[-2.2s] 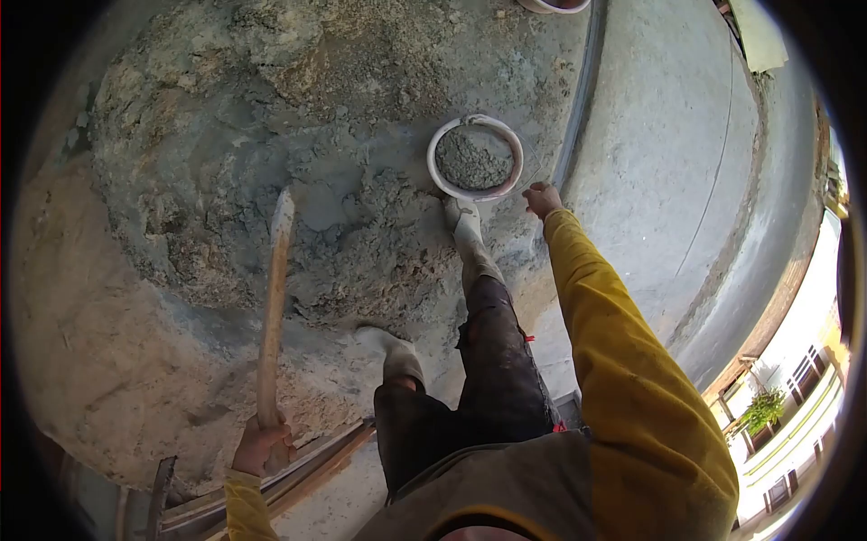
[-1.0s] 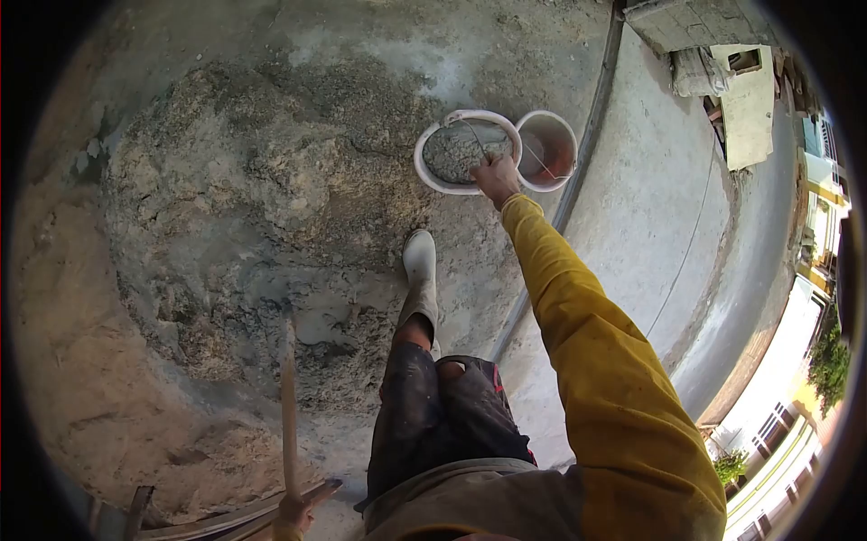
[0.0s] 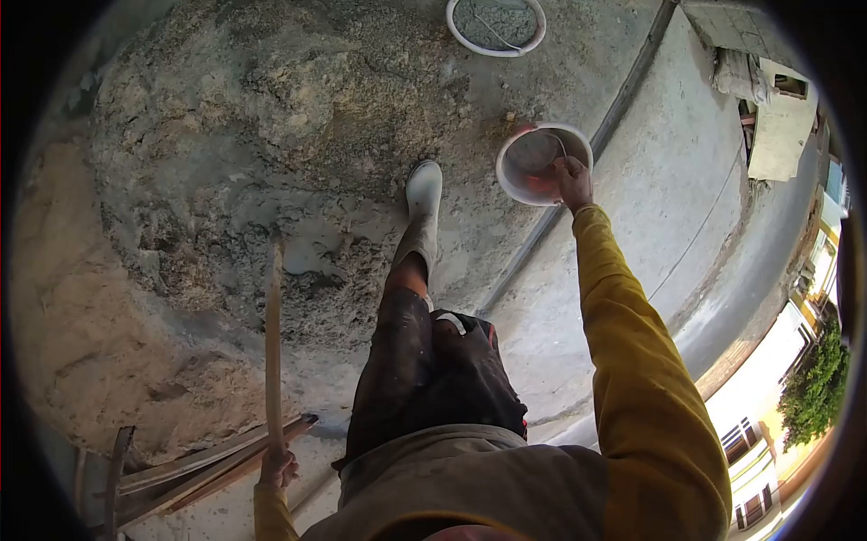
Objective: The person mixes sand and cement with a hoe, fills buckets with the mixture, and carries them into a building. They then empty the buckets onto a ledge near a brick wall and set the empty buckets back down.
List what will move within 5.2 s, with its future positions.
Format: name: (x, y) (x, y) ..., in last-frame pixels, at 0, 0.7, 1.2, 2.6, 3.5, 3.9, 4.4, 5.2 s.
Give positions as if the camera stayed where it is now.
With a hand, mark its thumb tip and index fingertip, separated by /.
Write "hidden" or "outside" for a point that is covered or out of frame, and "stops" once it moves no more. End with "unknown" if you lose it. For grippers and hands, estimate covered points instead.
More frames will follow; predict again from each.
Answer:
wooden-handled hoe: (274, 338) (303, 395) (309, 393) (275, 383) (286, 319) (282, 326) (316, 339) (328, 359)
white-rimmed reddish bucket: (543, 164) (463, 239) (461, 243) stops
left hand: (290, 454)/(284, 446) (316, 457)/(313, 451) (334, 463)/(329, 454) (335, 474)/(330, 468) (334, 413)/(328, 405) (333, 413)/(327, 406) (372, 457)/(367, 446) (304, 448)/(300, 444)
right hand: (557, 162)/(555, 163) (487, 269)/(486, 260) (461, 305)/(471, 289) (263, 357)/(269, 357) (278, 313)/(281, 310) (267, 330)/(271, 322) (300, 366)/(307, 353) (310, 366)/(312, 369)

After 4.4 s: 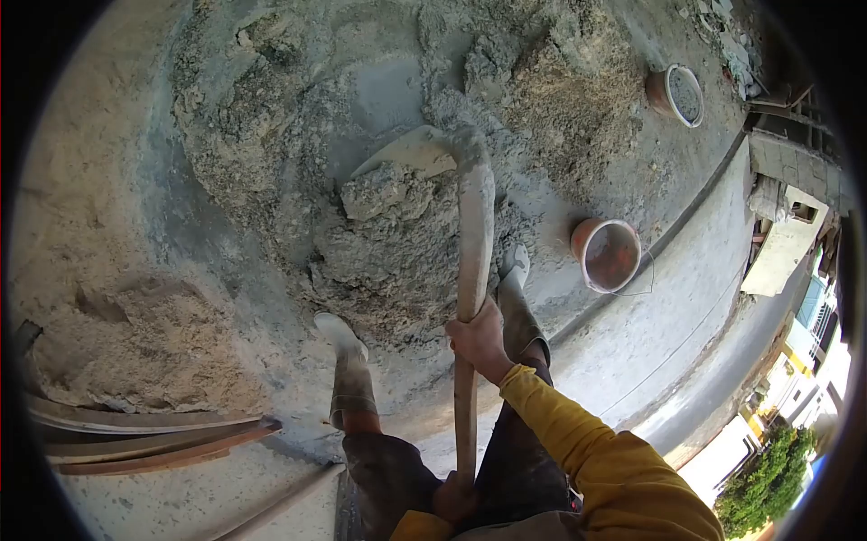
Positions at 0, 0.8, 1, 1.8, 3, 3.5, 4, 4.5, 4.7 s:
wooden-handled hoe: (471, 291) (486, 323) (489, 282) (389, 337) (614, 377) (740, 386) (595, 308) (569, 355) (499, 327)
left hand: (474, 489)/(467, 474) (360, 472)/(354, 464) (370, 376)/(369, 362) (339, 509)/(333, 497) unknown
right hand: (450, 319)/(465, 303) (461, 326)/(464, 331) (508, 245)/(508, 249) (374, 324)/(377, 332) (530, 251)/(534, 259) (694, 305)/(692, 313) (606, 287)/(610, 289) (597, 324)/(594, 325) (529, 259)/(529, 264)

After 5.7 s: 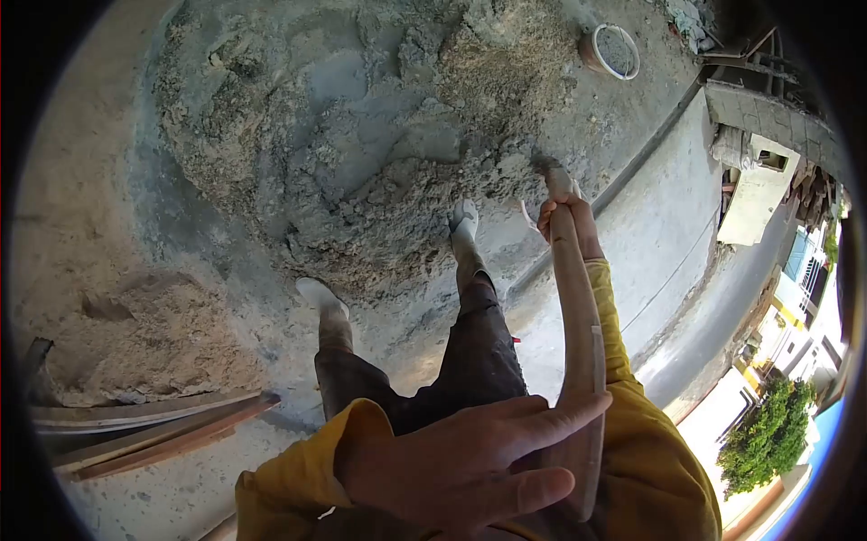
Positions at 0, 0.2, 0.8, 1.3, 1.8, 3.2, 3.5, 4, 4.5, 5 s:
wooden-handled hoe: (572, 277) (530, 279) (499, 287) (440, 261) (335, 223) hidden hidden hidden (376, 172) (376, 172)
white-rimmed reddish bucket: (611, 51) (611, 51) (611, 51) (611, 51) (611, 51) (611, 51) (611, 51) (626, 39) outside outside
white-rimmed reddish bucket: (545, 203) (545, 203) (545, 203) (545, 203) (545, 203) (608, 261) (659, 246) (704, 136) (714, 53) outside
left hand: (567, 490)/(593, 388) (409, 399)/(408, 355) (388, 355)/(388, 337) (347, 408)/(341, 391) (374, 372)/(362, 360) (610, 79)/(592, 79) (625, 32)/(625, 45) (643, 22)/(645, 25) outside unknown
right hand: (554, 195)/(551, 199) (560, 230)/(558, 233) (536, 253)/(534, 254) (459, 231)/(459, 234) (526, 248)/(522, 249) (641, 284)/(640, 287) (697, 274)/(700, 279) (735, 160)/(739, 164) (732, 59)/(728, 61) unknown

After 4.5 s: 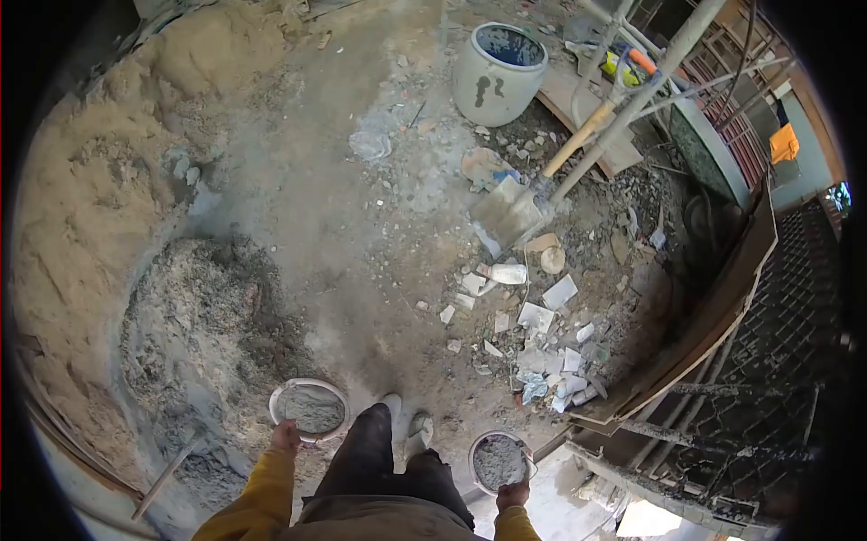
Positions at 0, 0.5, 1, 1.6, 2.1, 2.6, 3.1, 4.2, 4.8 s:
white-rimmed reddish bucket: (309, 410) (282, 344) (256, 237) (261, 131) (269, 80) (289, 38) (282, 37) outside (319, 4)
white-rimmed reddish bucket: (500, 463) (487, 323) (419, 170) (398, 90) (385, 58) (392, 35) (374, 33) (386, 28) (386, 6)
left hand: (290, 420)/(289, 429) (236, 321)/(248, 328) (211, 204)/(222, 212) (238, 99)/(240, 105) (259, 49)/(260, 52) (286, 10)/(288, 14) (278, 10)/(275, 15) outside outside
right hand: (505, 481)/(507, 478) (536, 321)/(518, 328) (453, 142)/(440, 153) (421, 65)/(415, 73) (416, 30)/(410, 38) (420, 9)/(418, 18) (387, 17)/(387, 22) (399, 15)/(393, 17) outside

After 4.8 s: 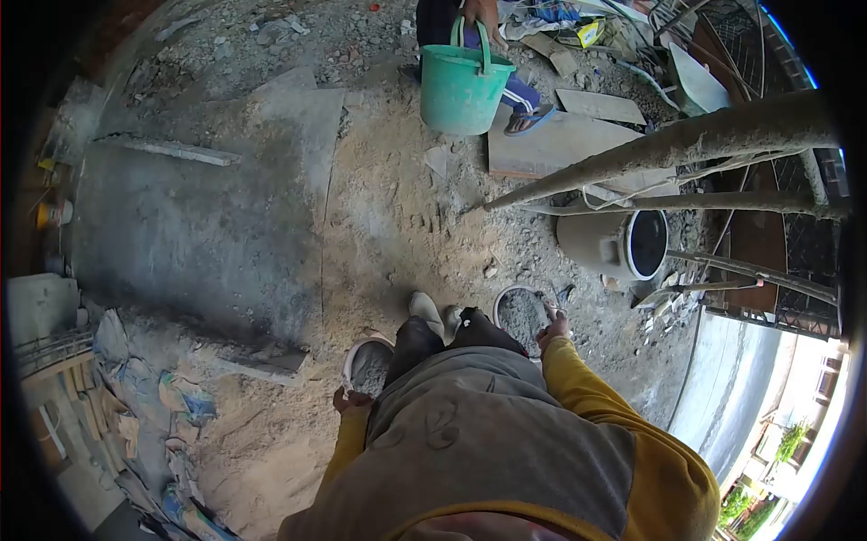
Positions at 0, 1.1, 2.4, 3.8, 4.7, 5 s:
white-rimmed reddish bucket: (370, 368) (316, 295) (290, 100) outside outside outside
white-rimmed reddish bucket: (524, 316) (472, 239) (462, 64) outside outside outside
left hand: (339, 387)/(351, 391) (276, 312)/(280, 321) (259, 109)/(260, 113) outside outside outside
right hand: (561, 310)/(551, 316) (495, 233)/(492, 241) (494, 57)/(492, 59) outside outside outside

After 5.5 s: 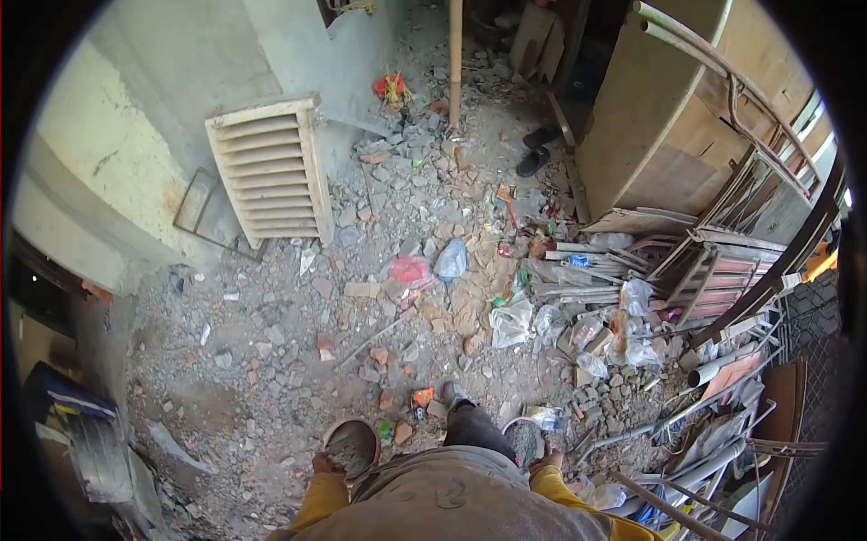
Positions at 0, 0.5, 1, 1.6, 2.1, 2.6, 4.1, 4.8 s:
white-rimmed reddish bucket: (349, 448) (375, 324) (412, 214) (450, 128) (486, 75) (493, 50) (440, 40) (408, 27)
white-rimmed reddish bucket: (524, 442) (543, 335) (547, 265) (552, 182) (553, 127) (556, 90) (499, 39) (462, 21)
left hand: (324, 453)/(324, 460) (344, 321)/(348, 328) (389, 212)/(386, 216) (437, 121)/(434, 122) (475, 71)/(473, 71) (482, 45)/(481, 45) (428, 38)/(430, 39) (399, 26)/(401, 25)
right hand: (555, 449)/(547, 448) (574, 339)/(565, 349) (572, 279)/(568, 278) (575, 191)/(571, 188) (579, 130)/(570, 126) (577, 92)/(571, 89) (506, 34)/(508, 38) (469, 18)/(470, 17)

